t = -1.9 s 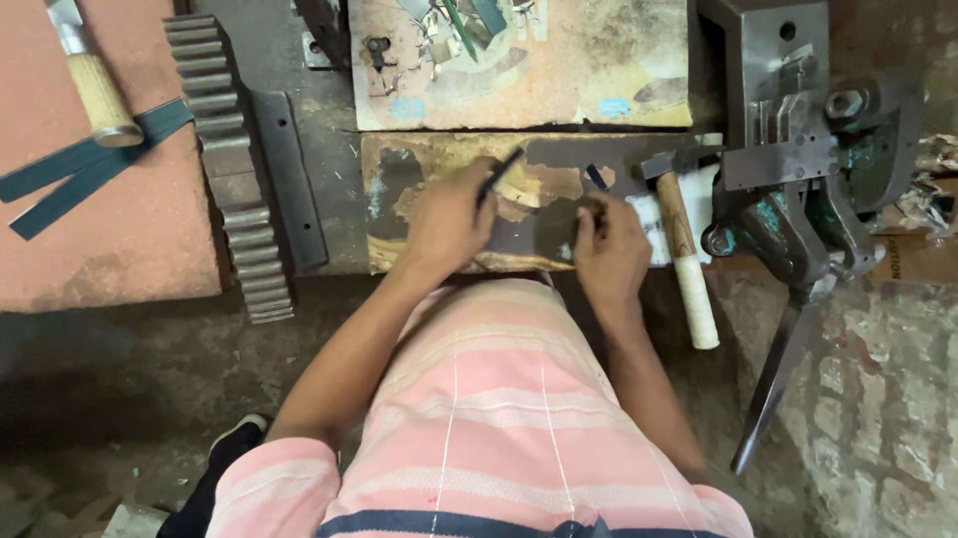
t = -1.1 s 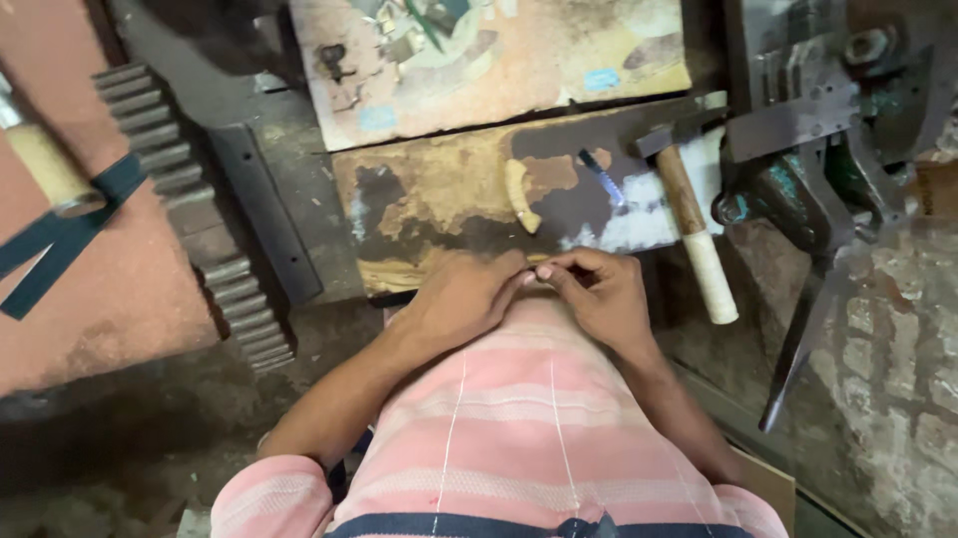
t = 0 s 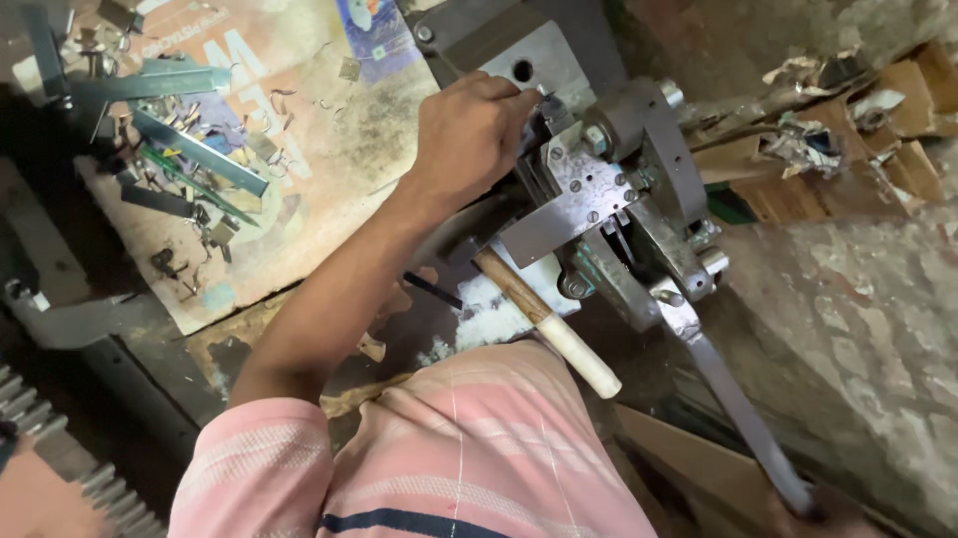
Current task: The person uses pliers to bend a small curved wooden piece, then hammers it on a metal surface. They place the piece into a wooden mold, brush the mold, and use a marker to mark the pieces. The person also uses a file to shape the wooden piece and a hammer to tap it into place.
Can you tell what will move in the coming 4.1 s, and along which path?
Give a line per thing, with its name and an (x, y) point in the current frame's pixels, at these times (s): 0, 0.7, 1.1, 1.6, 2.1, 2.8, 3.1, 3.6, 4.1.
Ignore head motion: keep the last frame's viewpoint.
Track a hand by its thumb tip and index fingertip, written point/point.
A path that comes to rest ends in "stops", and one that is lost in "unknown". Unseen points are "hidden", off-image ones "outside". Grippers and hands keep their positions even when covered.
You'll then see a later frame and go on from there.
dark steel strip: (536, 108) (395, 100) (402, 68) (512, 56) (293, 370) (444, 280) (439, 259) (409, 302) (405, 308)
hammer with white-wrapped wooden handle: (534, 309) (534, 309) (534, 309) (534, 309) (479, 286) (403, 238) stops
small curved wooden piece: (370, 347) (370, 347) (370, 347) (370, 347) (370, 347) (362, 334) (376, 312) (364, 301) (369, 295)
steel bending machine lever: (741, 411) (766, 423) (721, 387) (694, 360) (620, 403) stops
left hand: (521, 111)/(531, 100) (516, 108)/(535, 90) (513, 104)/(520, 94) (499, 76)/(491, 69) (276, 341)/(269, 327) (361, 333)/(357, 302) (371, 325)/(356, 307) (373, 322)/(343, 291) (371, 316)/(353, 301)
right hand: (718, 438)/(741, 439) (740, 446)/(767, 458) (734, 449)/(761, 465) (700, 422)/(726, 413) (520, 324)/(531, 293) (457, 273)/(462, 254) (447, 276)/(462, 254) (438, 315)/(429, 302) (434, 311)/(414, 299)

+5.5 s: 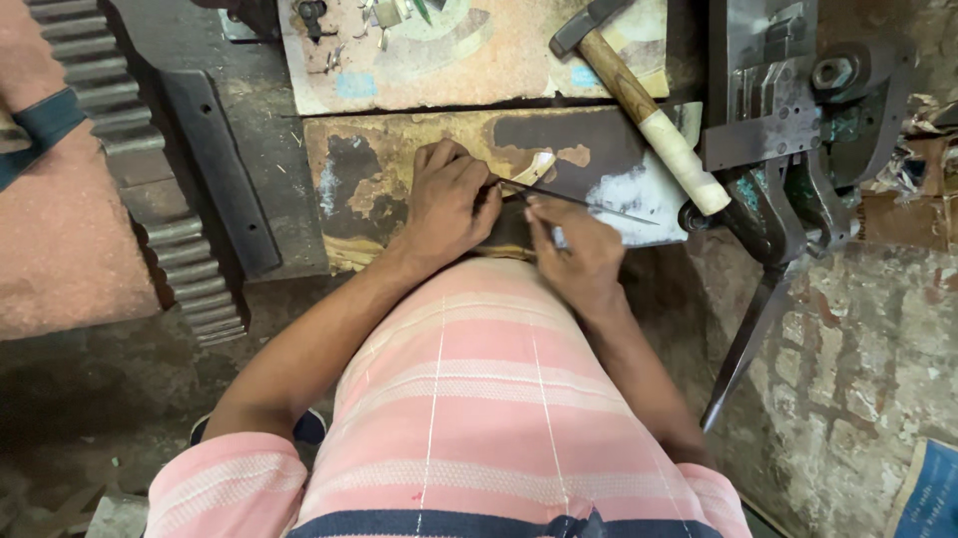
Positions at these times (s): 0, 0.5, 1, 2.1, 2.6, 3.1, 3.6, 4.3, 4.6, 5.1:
dark steel strip: (576, 202) (577, 203) (572, 209) (554, 205) (633, 221) (762, 80) (787, 66) (732, 31) (707, 15) outside
blue marker pen: (555, 233) (513, 211) hidden (584, 176) stops
small curved wooden piece: (527, 175) (529, 174) (528, 177) (525, 176) (513, 186) (503, 197) (492, 207) stops
steel bending machine lever: (744, 347) (744, 347) (744, 347) (744, 347) (744, 347) (701, 388) (706, 405) (702, 379) (703, 386) (701, 367)
left hand: (498, 190)/(489, 179) (498, 193)/(489, 185) (499, 193)/(490, 187) (503, 205)/(493, 179) (636, 190)/(642, 171) (759, 90)/(777, 62) (762, 68)/(784, 63) (769, 57)/(772, 60) (765, 53)/(772, 53) (744, 42)/(776, 39)
right hand: (536, 212)/(543, 207) (510, 226)/(517, 222) (594, 145)/(611, 106) (581, 218)/(567, 196) (630, 255)/(646, 227) (699, 451)/(719, 474) (717, 464)/(736, 484) (711, 447)/(730, 467) (714, 450)/(731, 468) (698, 429)/(726, 442)

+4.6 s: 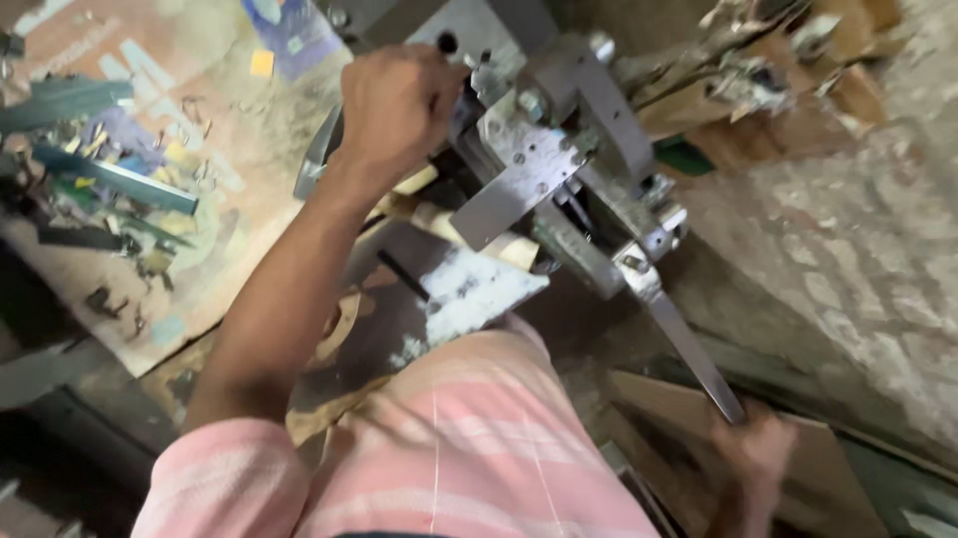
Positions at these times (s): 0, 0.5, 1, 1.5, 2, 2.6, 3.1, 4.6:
dark steel strip: (380, 88) (319, 93) (469, 327) (381, 238) (393, 293) (372, 289) (374, 294) outside
hammer with white-wrapped wooden handle: (424, 215) (424, 215) (424, 215) (424, 215) (424, 215) (424, 215) (424, 215) (379, 216)
small curved wooden piece: (343, 324) (343, 324) (343, 324) (342, 301) (330, 313) (343, 313) (352, 313) (287, 381)
steel bending machine lever: (690, 347) (678, 330) (650, 325) stops
left hand: (467, 79)/(475, 74) (437, 84)/(462, 66) (456, 317)/(438, 301) (325, 340)/(314, 319) (315, 337)/(289, 314) (348, 332)/(317, 297) (351, 331)/(334, 308) outside
right hand: (727, 411)/(754, 422) (703, 396)/(737, 397) (487, 324)/(491, 313) (396, 256)/(399, 243) (413, 298)/(398, 286) (406, 286)/(369, 285) (407, 283)/(368, 283) (380, 226)/(404, 205)

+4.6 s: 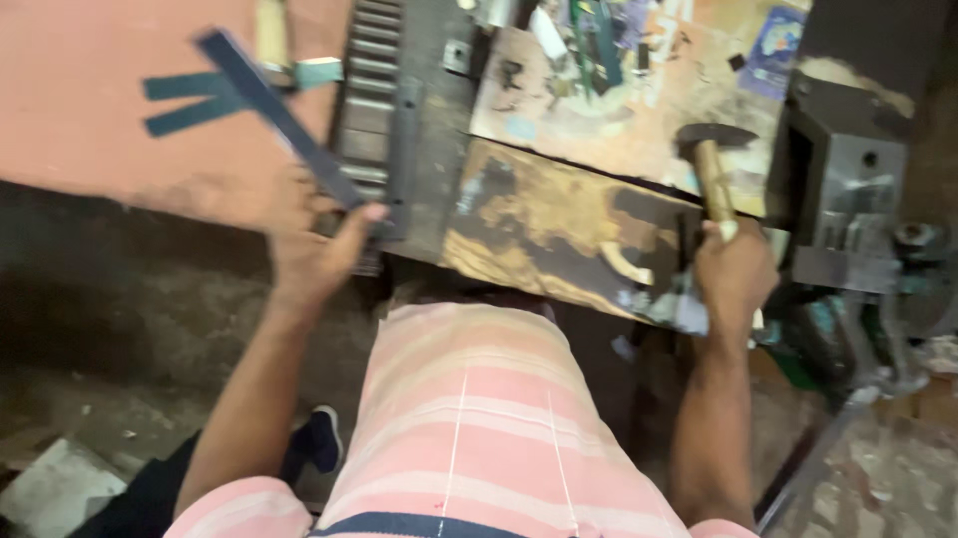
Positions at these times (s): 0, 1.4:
dark steel strip: (280, 120) (422, 177)
hammer with white-wrapped wooden handle: (721, 217) (512, 387)
left hand: (375, 206)/(340, 187) (449, 224)/(406, 145)
right hand: (712, 222)/(733, 226) (468, 417)/(484, 407)

